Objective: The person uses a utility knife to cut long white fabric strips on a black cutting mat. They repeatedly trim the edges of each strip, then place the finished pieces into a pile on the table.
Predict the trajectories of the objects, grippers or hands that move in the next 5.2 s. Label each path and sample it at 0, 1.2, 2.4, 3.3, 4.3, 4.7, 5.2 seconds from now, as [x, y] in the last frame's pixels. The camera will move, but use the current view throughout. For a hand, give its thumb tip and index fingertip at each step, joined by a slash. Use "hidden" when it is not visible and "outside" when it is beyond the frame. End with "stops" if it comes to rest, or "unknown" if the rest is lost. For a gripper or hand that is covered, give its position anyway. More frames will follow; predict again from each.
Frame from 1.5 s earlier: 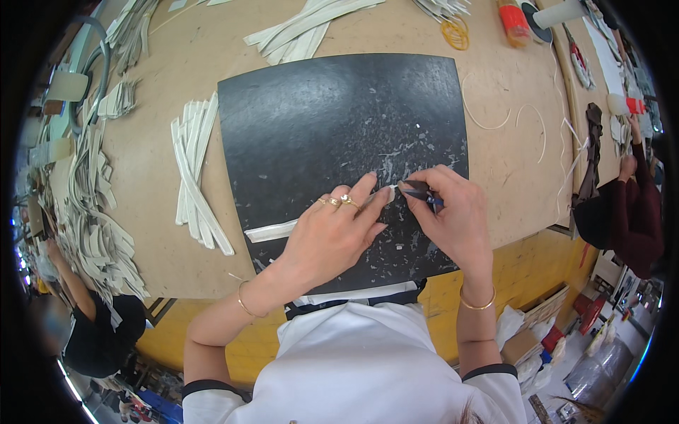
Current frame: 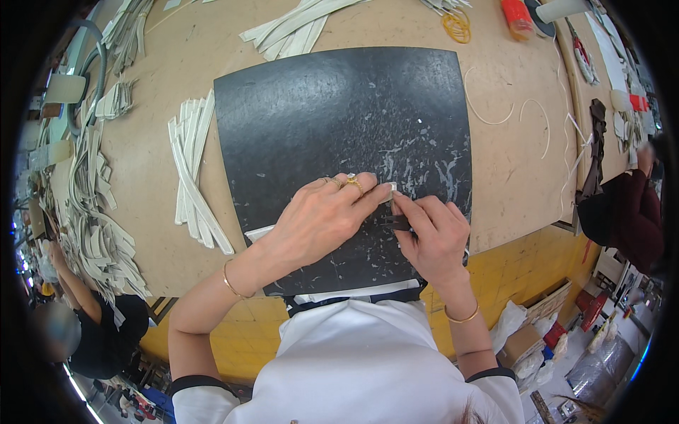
white fabric strip: [265, 232] [336, 199] [354, 201] [338, 189] [322, 177] [323, 177] [352, 191]
small dark cutting tool: [401, 220] [504, 233] [343, 148] [360, 172] [352, 176] [350, 174] [416, 204]
thin white tape: [490, 122] [412, 166] [433, 150] [436, 158] [435, 153] [441, 155] [376, 191]
left hand: [358, 210]/[386, 185] [329, 153]/[307, 125] [309, 195]/[298, 170] [308, 194]/[301, 167] [305, 197]/[296, 169] [305, 197]/[308, 163] [324, 235]/[292, 191]
right hand: [396, 222]/[395, 195] [479, 226]/[487, 201] [310, 149]/[341, 161] [332, 171]/[345, 175] [330, 177]/[345, 178] [327, 173]/[345, 179] [381, 200]/[396, 195]

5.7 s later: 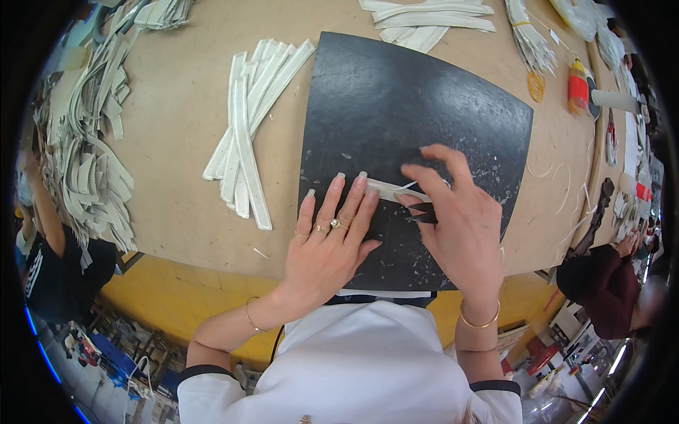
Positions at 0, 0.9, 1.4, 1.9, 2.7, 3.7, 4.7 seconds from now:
white fabric strip: [403, 195] [384, 191] [380, 192] [407, 197] [403, 197] [417, 200] [411, 197]
small dark cutting tool: [423, 211] [410, 186] [399, 185] [453, 207] [443, 211] [463, 217] [444, 219]
thin white tape: [412, 184] [491, 231] [490, 235] [509, 232] [511, 232] [546, 176] [504, 265]
left hand: [369, 242]/[372, 192] [346, 228]/[365, 179] [350, 229]/[364, 182] [348, 230]/[363, 180] [357, 234]/[384, 187] [365, 233]/[367, 181] [381, 232]/[386, 188]
right hand: [421, 208]/[414, 170] [384, 175]/[403, 196] [379, 175]/[398, 191] [427, 194]/[441, 201] [422, 199]/[437, 204] [439, 206]/[447, 209] [431, 212]/[440, 210]

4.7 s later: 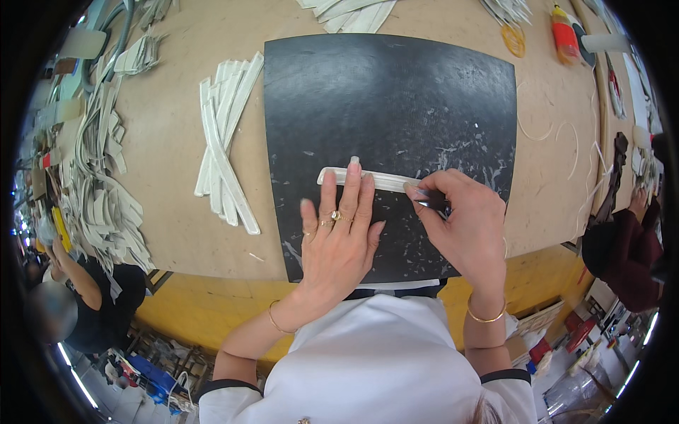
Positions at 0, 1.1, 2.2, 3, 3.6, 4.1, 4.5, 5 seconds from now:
white fabric strip: [395, 183] [399, 185] [391, 174] [377, 179] [390, 178] [367, 172] [361, 173] [359, 175]
small dark cutting tool: [433, 201] [454, 197] [451, 197] [467, 204] [463, 202] [444, 200] [454, 195] [451, 197]
thin white tape: [506, 244] [539, 138] stops
left hand: [372, 224]/[366, 178] [374, 224]/[381, 183] [389, 221]/[383, 169] [408, 243]/[400, 179] [416, 249]/[408, 181] [400, 242]/[392, 176] [399, 244]/[393, 173] [408, 251]/[403, 182]
right hand: [417, 196]/[427, 192] [432, 191]/[442, 191] [431, 187]/[443, 193] [441, 196]/[450, 201] [443, 193]/[453, 195] [430, 190]/[441, 191] stops

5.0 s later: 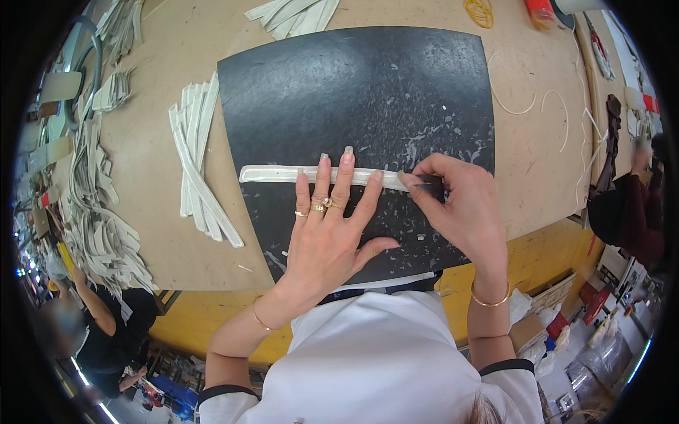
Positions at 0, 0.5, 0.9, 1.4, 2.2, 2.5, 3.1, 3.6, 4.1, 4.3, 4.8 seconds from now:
white fabric strip: [332, 176] [332, 175] [333, 176] [328, 184] [327, 201] [328, 201] [337, 195] [325, 202] [356, 180] stops
small dark cutting tool: [431, 187] [441, 190] [440, 189] [542, 167] [423, 161] [419, 159] [427, 162] [458, 173] [499, 148] [409, 162] [478, 136]
thin white tape: [518, 112] [521, 114] [520, 113] [473, 165] [517, 168] [512, 165] [513, 172] [515, 172] [518, 109] stops
left hand: [393, 246]/[378, 177] [403, 243]/[386, 175] [407, 244]/[393, 178] [417, 234]/[399, 176] [411, 211]/[398, 154] [406, 209]/[397, 157] [411, 201]/[402, 154] [405, 206]/[385, 157] [375, 228]/[355, 179] [386, 229]/[364, 181] [377, 238]/[357, 192]
right hand: [409, 180]/[421, 180] [418, 185]/[429, 187] [417, 183]/[430, 184] [524, 160]/[535, 159] [425, 181]/[433, 147] [425, 189]/[425, 147] [423, 168]/[435, 141] [438, 164]/[455, 144] [466, 142]/[493, 129] [377, 178]/[411, 152] [447, 142]/[475, 122]

